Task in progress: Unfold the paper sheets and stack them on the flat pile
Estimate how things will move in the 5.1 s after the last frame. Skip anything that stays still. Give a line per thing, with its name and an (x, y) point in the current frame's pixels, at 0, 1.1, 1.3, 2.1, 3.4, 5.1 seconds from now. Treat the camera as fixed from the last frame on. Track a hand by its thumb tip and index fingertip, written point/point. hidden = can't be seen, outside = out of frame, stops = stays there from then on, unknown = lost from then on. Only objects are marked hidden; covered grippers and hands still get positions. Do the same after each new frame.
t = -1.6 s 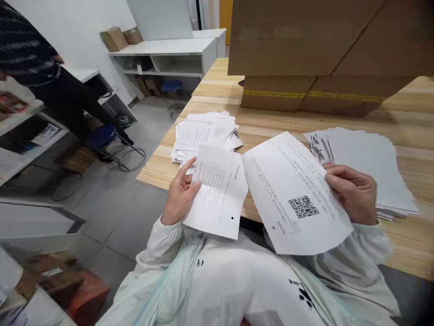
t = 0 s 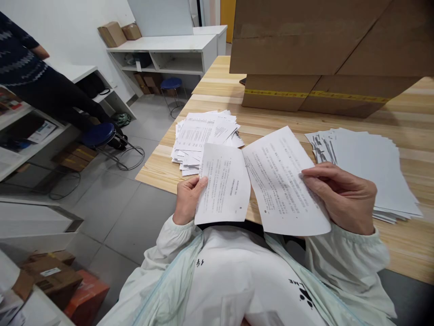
white sheet with QR code: (285, 183) (249, 192) (253, 194) (276, 211) (293, 208) (376, 170)
left hand: (208, 178)/(208, 186) (230, 198)/(235, 200) (227, 193)/(240, 177) (242, 196)/(240, 201) (272, 200)/(274, 187) (209, 149)/(207, 139)
right hand: (304, 177)/(304, 172) (258, 201)/(267, 160) (277, 182)/(276, 182) (309, 212)/(305, 182) (284, 143)/(277, 144) unknown

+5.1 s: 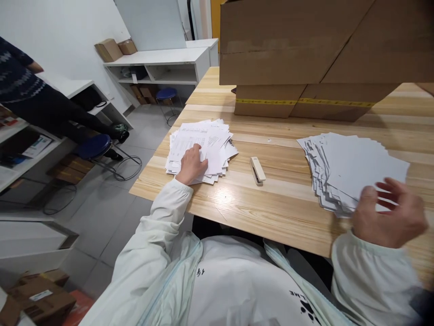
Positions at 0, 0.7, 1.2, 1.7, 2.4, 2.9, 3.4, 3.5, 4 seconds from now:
white sheet with printed table: (190, 145) (190, 144) (198, 144) (200, 155) (201, 163) (201, 168) (203, 171) (206, 173) (208, 173)
white sheet with dense printed columns: hidden hidden hidden hidden (218, 171) (221, 174) (224, 177) (231, 189) (229, 195)
left hand: (203, 160)/(201, 149) (185, 157)/(193, 148) (203, 166)/(204, 159) (210, 176)/(214, 175) (203, 178)/(197, 165) (212, 188)/(213, 191) (211, 192)/(214, 197) (221, 199)/(225, 203) (223, 200)/(226, 202)

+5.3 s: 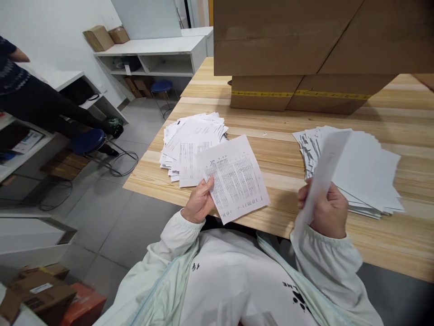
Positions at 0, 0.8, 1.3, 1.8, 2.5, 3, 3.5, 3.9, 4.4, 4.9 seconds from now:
white sheet with printed table: (321, 181) (321, 226) (293, 209) (297, 199) (290, 222) (282, 209) (278, 217) (276, 220) (352, 178) (357, 176)
white sheet with text blocks: (192, 163) (192, 163) (192, 163) (192, 163) (192, 163) (192, 163) (192, 163) (192, 163) (192, 163) (200, 159)
left hand: (215, 174)/(221, 166) (272, 227)/(297, 217) (269, 210)/(279, 199) (265, 198)/(265, 192) (265, 217)/(272, 207) (258, 202)/(265, 193) (258, 201)/(263, 192) (256, 213)/(264, 206) (264, 208)/(280, 205) (207, 186)/(202, 169)
right hand: (307, 183)/(298, 179) (310, 218)/(301, 210) (303, 211)/(297, 205) (296, 202)/(296, 196) (303, 211)/(301, 199) (304, 190)/(308, 174) (237, 149)/(235, 145) (281, 163)/(281, 151) (366, 183)/(376, 180) (297, 187)/(298, 180)

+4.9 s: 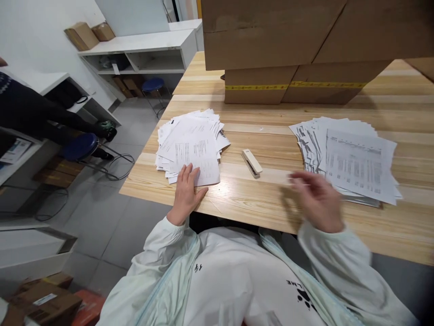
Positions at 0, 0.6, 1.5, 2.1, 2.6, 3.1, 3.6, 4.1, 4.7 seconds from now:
white sheet with text blocks: (197, 159) (190, 155) (213, 175) (213, 174) (214, 172) (210, 168) (246, 212) (241, 194) (235, 174)
white sheet with printed rows: hidden hidden hidden hidden hidden (232, 160) (234, 178) (227, 180) hidden
left hand: (206, 186)/(199, 169) (192, 174)/(195, 164) (224, 205)/(226, 188) (222, 182)/(214, 177) (216, 179)/(214, 178) (214, 179)/(214, 177) (211, 178)/(223, 174) (207, 174)/(216, 166) (210, 179)/(221, 172)
right hand: (297, 182)/(297, 174) (211, 169)/(207, 163) (216, 170)/(217, 171) (212, 207)/(213, 168) (214, 203)/(221, 161) (235, 183)/(228, 177) (255, 202)/(252, 197) unknown

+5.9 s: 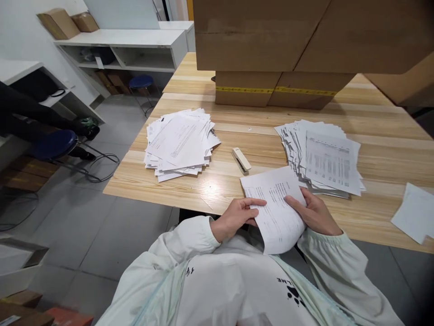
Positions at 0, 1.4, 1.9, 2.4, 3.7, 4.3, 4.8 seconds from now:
white sheet with text blocks: (275, 207) (264, 208) (330, 178) (327, 163) stops
white sheets with faint text: (178, 140) (178, 140) (178, 140) (178, 139) (186, 154) stops
left hand: (265, 213)/(267, 203) (249, 211)/(253, 198) (244, 205)/(253, 197) (184, 162)/(182, 151) (195, 168)/(196, 166) (196, 163)/(194, 165) (196, 164)/(194, 165)
right hand: (286, 197)/(284, 189) (262, 150)/(261, 136) (326, 176)/(325, 182) (337, 164)/(345, 149) (203, 153)/(205, 164) (200, 158)/(205, 168) (202, 156)/(210, 168)

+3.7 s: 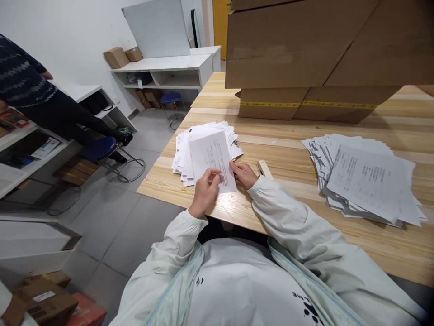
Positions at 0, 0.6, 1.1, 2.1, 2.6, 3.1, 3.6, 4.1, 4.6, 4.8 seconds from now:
white sheets with faint text: (212, 161) (211, 162) (211, 161) (214, 193) (221, 193) (222, 193) (222, 194) (222, 196) (226, 200) (228, 200)
right hand: (229, 161)/(229, 172) (226, 166)/(228, 175) (228, 164)/(233, 176) (227, 184)/(231, 175) (210, 207)/(214, 190) (214, 206)/(215, 190) (217, 204)/(216, 191) (215, 208)/(216, 191) (221, 200)/(222, 194) (216, 212)/(223, 202)

